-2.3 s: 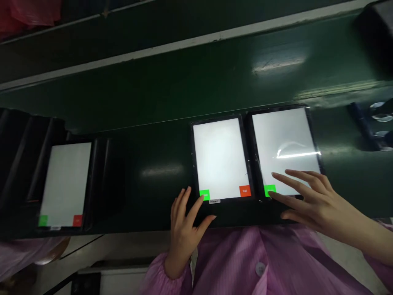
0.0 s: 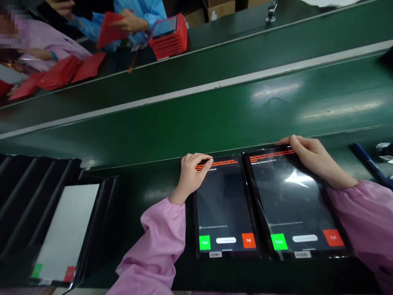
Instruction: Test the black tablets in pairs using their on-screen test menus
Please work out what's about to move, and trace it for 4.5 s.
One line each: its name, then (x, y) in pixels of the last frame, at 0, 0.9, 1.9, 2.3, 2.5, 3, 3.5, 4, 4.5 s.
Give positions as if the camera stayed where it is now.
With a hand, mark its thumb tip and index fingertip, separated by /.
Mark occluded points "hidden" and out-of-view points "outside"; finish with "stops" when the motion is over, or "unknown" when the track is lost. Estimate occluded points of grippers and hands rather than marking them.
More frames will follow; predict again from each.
black tablet: (294, 201) (293, 196) (295, 207) (295, 207) (295, 207) (295, 207) (295, 207) (288, 199) (286, 199)
left hand: (210, 159)/(211, 161) (204, 157)/(205, 152) (187, 225)/(186, 210) (210, 177)/(208, 169) (198, 190)/(199, 180) (202, 179)/(205, 171) (195, 188)/(188, 170) (201, 160)/(194, 150) (213, 173)/(200, 154)
right hand: (287, 138)/(276, 149) (295, 133)/(287, 142) (302, 266)/(288, 253) (260, 166)/(260, 161) (273, 180)/(265, 172) (261, 167)/(258, 167) (286, 164)/(273, 157) (300, 151)/(294, 131) (302, 164)/(295, 135)

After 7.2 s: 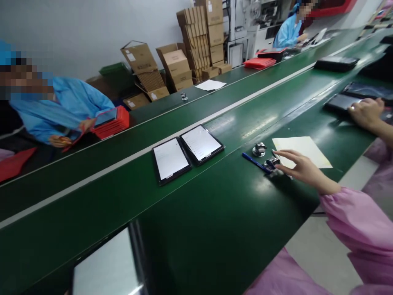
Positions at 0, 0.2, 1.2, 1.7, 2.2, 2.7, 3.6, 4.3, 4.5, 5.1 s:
black tablet: hidden hidden (226, 208) (223, 200) (223, 200) (227, 196) (227, 200) stops
clear protective film: hidden hidden hidden hidden (231, 199) (218, 180) (204, 169) (238, 236) (245, 245) (246, 248)
right hand: (272, 164)/(269, 155) (269, 171)/(267, 162) (234, 171)/(232, 181) (220, 170)/(214, 165) (268, 203)/(258, 206) (260, 221)/(253, 195) (236, 187)/(239, 181) (259, 237)/(253, 245) (268, 231)/(259, 237) (268, 230)/(261, 234)

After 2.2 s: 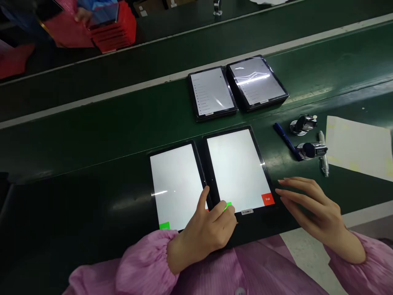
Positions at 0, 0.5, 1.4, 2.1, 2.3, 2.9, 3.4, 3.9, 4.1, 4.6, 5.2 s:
clear protective film: (239, 171) (231, 146) (222, 126) (233, 208) (239, 220) (239, 222) (240, 173) (240, 173) (240, 173) (240, 173) hidden
clear protective film: hidden hidden hidden hidden hidden (178, 183) (169, 235) (154, 237) (143, 222) (138, 213) (161, 150)
left hand: (232, 212)/(228, 220) (205, 127)/(201, 133) (187, 125)/(180, 138) unknown
right hand: (287, 195)/(274, 195) (265, 206)/(271, 180) (255, 163)/(258, 157) (261, 226)/(248, 224) (276, 224)/(258, 221) (273, 221)/(262, 220) (229, 164)/(223, 153) (210, 160)/(201, 158) (183, 261)/(179, 258) (183, 249)/(190, 251) (172, 139)/(175, 141)

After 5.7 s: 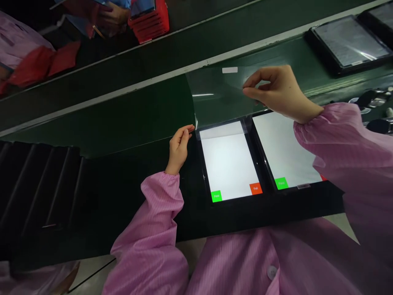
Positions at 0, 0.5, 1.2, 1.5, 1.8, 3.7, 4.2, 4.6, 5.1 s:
black tablet: (287, 150) (287, 150) (287, 150) (287, 150) (287, 150) hidden hidden (274, 151) (292, 150)
black tablet: (230, 161) (230, 161) (230, 161) (230, 161) (230, 161) (226, 150) (224, 151) (227, 157) (231, 164)
clear protective film: (220, 102) (217, 106) (232, 162) hidden hidden hidden hidden hidden hidden
left hand: (187, 129)/(193, 127) (189, 130)/(191, 129) (183, 180)/(195, 170) (214, 195)/(197, 179) (203, 178)/(194, 167) (215, 131)/(212, 125) (215, 130)/(212, 126) unknown
right hand: (241, 92)/(244, 92) (240, 103)/(244, 103) (268, 205)/(251, 195) (299, 195)/(285, 186) (305, 179)/(296, 176) unknown

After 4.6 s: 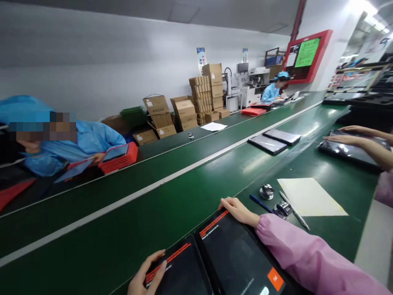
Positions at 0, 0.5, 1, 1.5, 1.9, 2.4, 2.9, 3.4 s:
black tablet: (239, 256) (241, 264) (241, 264) (241, 264) (241, 264) (241, 264) (241, 264) (243, 261)
right hand: (215, 208)/(217, 207) (242, 242)/(233, 240) outside (210, 249)/(208, 237) (212, 248)/(211, 238) (209, 242)/(212, 240) (230, 213)/(227, 202) (232, 210)/(229, 201)

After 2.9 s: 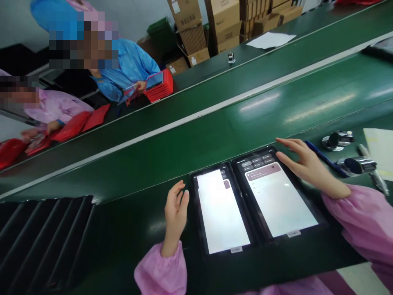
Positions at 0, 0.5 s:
left hand: (185, 189)/(182, 185) (194, 176)/(189, 169)

